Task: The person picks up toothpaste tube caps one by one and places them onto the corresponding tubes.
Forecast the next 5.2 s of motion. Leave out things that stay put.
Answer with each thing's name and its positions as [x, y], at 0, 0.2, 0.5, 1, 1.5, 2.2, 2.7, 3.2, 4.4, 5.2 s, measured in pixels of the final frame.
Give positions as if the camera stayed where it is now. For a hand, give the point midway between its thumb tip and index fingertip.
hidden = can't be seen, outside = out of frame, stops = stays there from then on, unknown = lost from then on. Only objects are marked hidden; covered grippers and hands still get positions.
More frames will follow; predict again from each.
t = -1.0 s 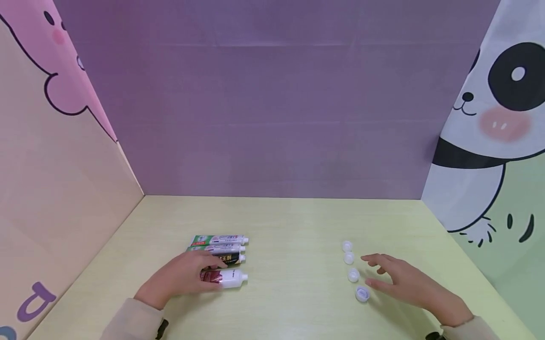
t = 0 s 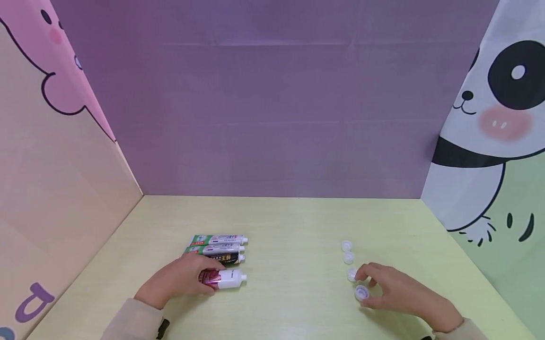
white and magenta toothpaste tube: [209, 279] [210, 279] [212, 278] [217, 274] [229, 271] [243, 269] [249, 268] [257, 268] [268, 271] [268, 270]
large white screw cap: [361, 293] [361, 293] [362, 293] [361, 290] [349, 282] [336, 278] [326, 278] [321, 272] [310, 274] [308, 272]
left hand: [214, 280] [216, 281] [219, 280] [225, 274] [235, 274] [250, 270] [256, 270] [264, 270] [274, 273] [275, 271]
right hand: [349, 289] [349, 291] [349, 293] [347, 288] [337, 282] [324, 276] [317, 276] [312, 271] [303, 274] [299, 272]

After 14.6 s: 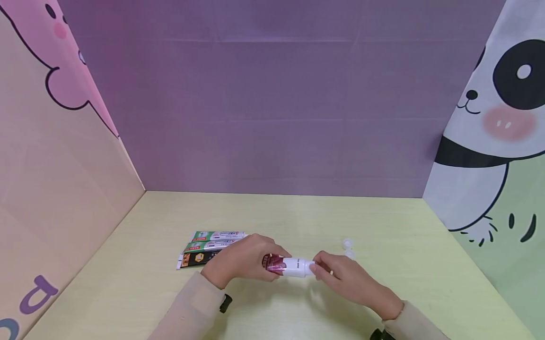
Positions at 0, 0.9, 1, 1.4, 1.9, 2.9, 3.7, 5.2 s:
white and magenta toothpaste tube: [271, 264] [271, 265] [271, 265] [272, 265] [272, 263] [274, 260] [281, 267] [283, 284]
large white screw cap: [309, 268] [310, 267] [310, 267] [311, 268] [312, 268] [314, 266] [325, 269] [324, 285]
left hand: [277, 266] [277, 266] [277, 266] [278, 267] [278, 266] [279, 264] [264, 265] [264, 283]
right hand: [304, 267] [298, 268] [299, 269] [300, 270] [302, 271] [303, 268] [314, 269] [313, 287]

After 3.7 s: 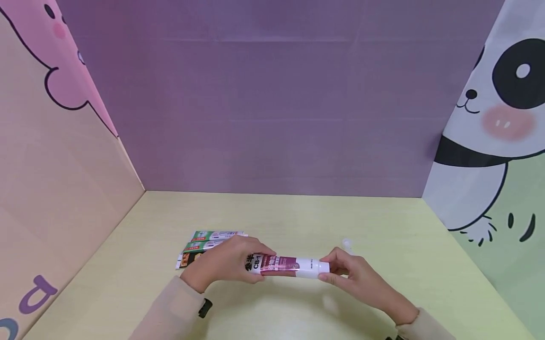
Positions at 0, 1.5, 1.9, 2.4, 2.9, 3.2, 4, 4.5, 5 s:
white and magenta toothpaste tube: [280, 266] [283, 284] stops
large white screw cap: [324, 268] [323, 285] stops
black toothpaste tube: [194, 258] [194, 258] [194, 258] [194, 258] [194, 258] [194, 258] [214, 253] [214, 254] [213, 257]
left hand: [263, 264] [264, 283] [264, 285] [265, 285] [258, 272] [238, 257] [216, 254] [215, 256] [214, 260]
right hand: [313, 269] [312, 287] [312, 287] [313, 284] [318, 277] [323, 271] [334, 264] [339, 264] [341, 267]

